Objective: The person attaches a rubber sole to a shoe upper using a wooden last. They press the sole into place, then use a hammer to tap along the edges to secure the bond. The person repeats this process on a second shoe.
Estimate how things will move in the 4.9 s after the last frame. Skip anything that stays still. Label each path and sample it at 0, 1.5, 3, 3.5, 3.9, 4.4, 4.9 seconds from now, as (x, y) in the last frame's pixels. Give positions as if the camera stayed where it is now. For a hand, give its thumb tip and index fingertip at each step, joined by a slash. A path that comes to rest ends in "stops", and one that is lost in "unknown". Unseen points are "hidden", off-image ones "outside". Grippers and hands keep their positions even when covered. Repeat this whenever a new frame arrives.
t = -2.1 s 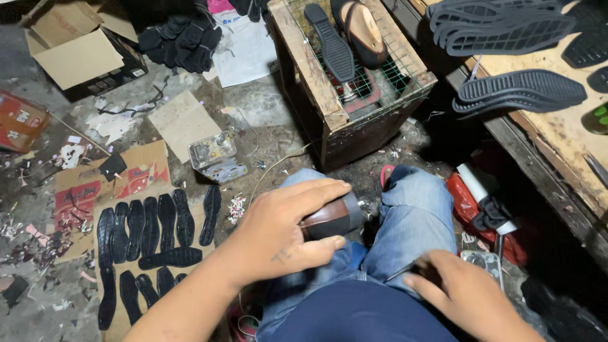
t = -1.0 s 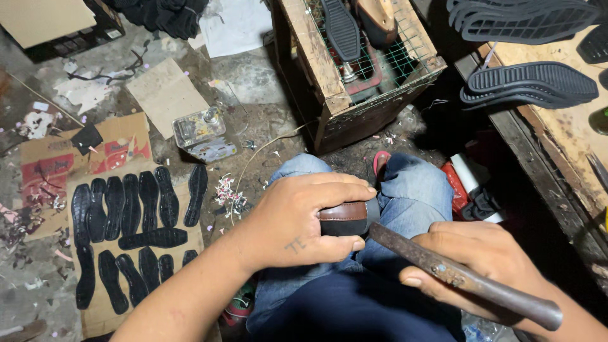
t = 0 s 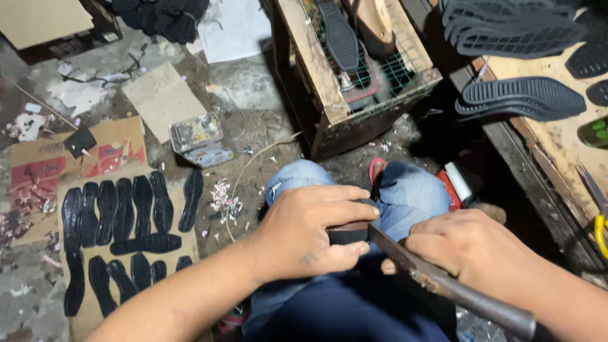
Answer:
black shoe with brown-trimmed strap on a wooden last: (350, 228) (292, 228) (294, 228) (292, 244) (280, 176) (279, 164) (272, 145)
cobbler's hammer with wooden handle: (432, 280) (400, 246) (366, 230) (371, 250) (406, 256) (382, 259) (359, 258)
left hand: (365, 251)/(375, 212) (304, 250)/(321, 208) (319, 257)/(293, 215) (254, 218)/(295, 218) (258, 203)/(291, 178) (253, 209)/(280, 167) (256, 203)/(252, 129)
right hand: (411, 279)/(394, 259) (354, 259)/(355, 254) (331, 231)/(323, 201) (340, 247)/(338, 229) (364, 249)/(368, 245) (340, 259)/(342, 249) (325, 241)/(340, 234)

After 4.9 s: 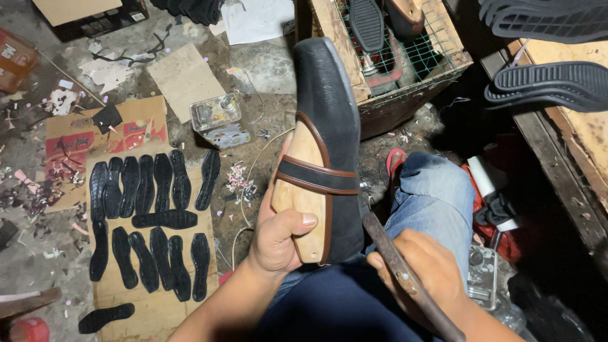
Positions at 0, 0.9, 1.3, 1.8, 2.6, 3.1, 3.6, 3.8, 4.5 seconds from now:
black shoe with brown-trimmed strap on a wooden last: (323, 160) (295, 149) (324, 162) (370, 219) (376, 226) (377, 228) (377, 230) (375, 228) (376, 224)
cobbler's hammer with wooden handle: (407, 277) (394, 288) (451, 230) (471, 310) (477, 311) (450, 270) (450, 273) (433, 254) (446, 256)
left hand: (308, 220)/(301, 140) (275, 188)/(301, 144) (284, 221)/(304, 129) (360, 160)/(337, 159) (366, 169)/(343, 166) (373, 173)/(343, 168) (375, 177)/(343, 171) (374, 174)/(341, 168) (373, 172)/(343, 166)
right hand: (370, 256)/(387, 251) (367, 272)/(380, 263) (408, 235)/(408, 204) (434, 293)/(443, 286) (444, 300)/(457, 299) (428, 265)/(451, 258) (425, 263)/(440, 255) (413, 245)/(431, 237) (411, 246)/(424, 241)

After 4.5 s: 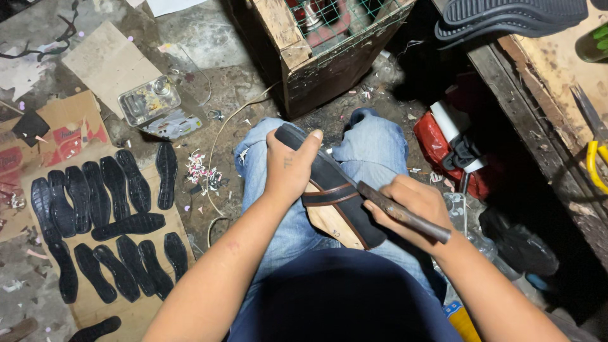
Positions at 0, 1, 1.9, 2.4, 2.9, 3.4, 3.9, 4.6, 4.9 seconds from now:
black shoe with brown-trimmed strap on a wooden last: (331, 190) (334, 189) (329, 187) (287, 203) (294, 210) (294, 189) (299, 181) (264, 143) (359, 185)
cobbler's hammer with wooden handle: (401, 211) (367, 175) (383, 169) (355, 204) (351, 142) (404, 243) (409, 210) (388, 234) (396, 245)
left hand: (317, 134)/(287, 132) (309, 125)/(295, 125) (281, 112)/(291, 114) (250, 93)/(283, 118) (292, 130)/(293, 116) (334, 197)/(311, 149) (330, 198)/(304, 133) (161, 116)/(181, 110) (398, 307)/(405, 250)
right hand: (365, 207)/(377, 199) (336, 166)/(347, 164) (342, 164)/(355, 163) (320, 202)/(332, 197) (312, 151)/(321, 141) (354, 248)/(369, 235) (358, 201)/(374, 194) (388, 223)/(384, 216) (415, 176)/(351, 185)

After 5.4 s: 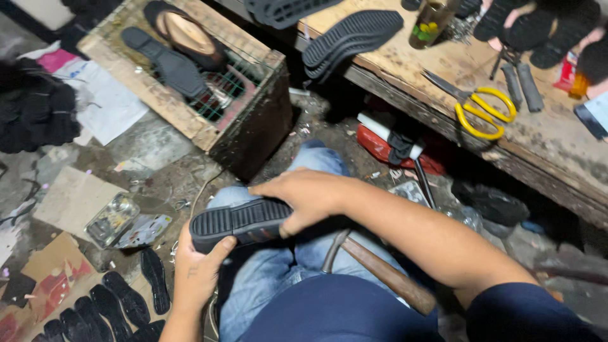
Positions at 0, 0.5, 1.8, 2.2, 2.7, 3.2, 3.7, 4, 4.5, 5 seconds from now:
black shoe with brown-trimmed strap on a wooden last: (242, 224) (241, 224) (241, 229) (245, 232) (262, 229) (285, 222) (311, 214) stops
small light-blue plastic tub: hidden hidden hidden hidden (452, 290) (475, 233) (310, 209) (281, 216) (246, 204) (246, 212)
left hand: (235, 242)/(213, 215) (215, 243)/(207, 220) (231, 252)/(214, 227) (238, 254)/(220, 227) (231, 236)/(212, 210) unknown
right hand: (285, 239)/(249, 192) (485, 232)/(495, 226) (411, 286)/(413, 287) (418, 302)/(420, 302) (457, 287)/(462, 283) (496, 236)/(498, 231) (356, 210)/(359, 207) (341, 218)/(335, 205) (340, 224)/(338, 218) (339, 237)/(336, 230)

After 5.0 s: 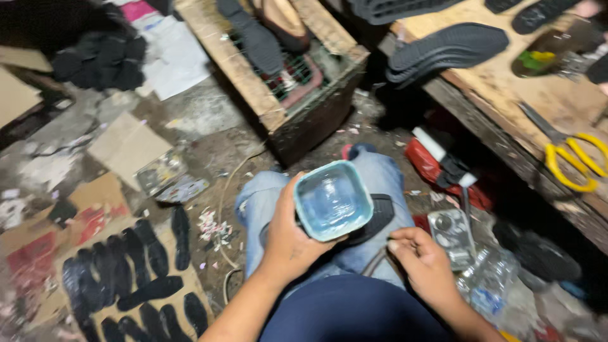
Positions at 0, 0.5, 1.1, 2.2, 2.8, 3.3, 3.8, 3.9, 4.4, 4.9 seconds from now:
black shoe with brown-trimmed strap on a wooden last: (359, 226) (359, 226) (324, 219) (322, 224) (331, 183) (335, 191) (351, 202) (353, 217) (327, 225) (345, 229)
cobbler's hammer with wooden handle: (385, 259) (385, 259) (385, 259) (385, 259) (385, 259) (385, 259) (385, 259) (385, 259) (403, 266) (416, 266)
small light-blue plastic tub: (333, 200) (355, 246) outside (465, 241) stops
left hand: (343, 238)/(302, 175) (355, 273)/(341, 201) (331, 252)/(325, 193) (340, 243)/(338, 191) (295, 167)/(342, 153) (286, 173)/(328, 162) (247, 185)/(322, 175) (259, 178)/(332, 184) (320, 228)/(336, 190) (347, 219)/(357, 199)
right hand: (395, 246)/(391, 239) (403, 263)/(387, 228) outside (508, 227)/(490, 237) (436, 246)/(400, 204) (378, 252)/(353, 217) (438, 222)/(393, 196) (440, 202)/(404, 188) (395, 276)/(414, 263) (394, 271)/(401, 264)

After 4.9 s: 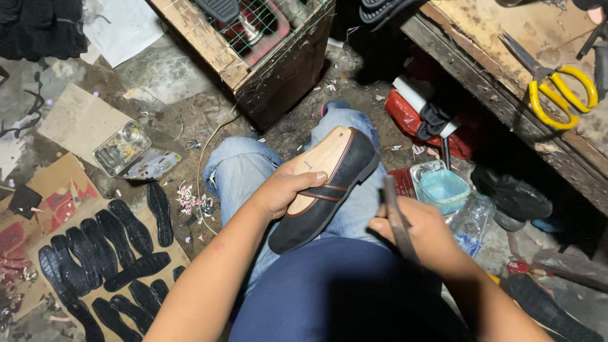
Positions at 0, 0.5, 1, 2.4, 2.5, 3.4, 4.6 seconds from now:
black shoe with brown-trimmed strap on a wooden last: (325, 188) (330, 186) (322, 173) (271, 179) (273, 178) (272, 182) (336, 209)
cobbler's hammer with wooden handle: (397, 219) (386, 220) (363, 193) hidden hidden hidden hidden
left hand: (324, 177)/(334, 155) (328, 177)/(337, 153) (321, 159)/(329, 146) (253, 168)/(256, 136) (253, 168)/(257, 136) (259, 194)/(261, 157) (255, 155)/(265, 150)
right hand: (375, 225)/(382, 218) (361, 213)/(372, 214) (353, 201)/(365, 201) (329, 208)/(324, 164) (316, 206)/(306, 154) (321, 185)/(318, 179) (379, 208)/(360, 181)

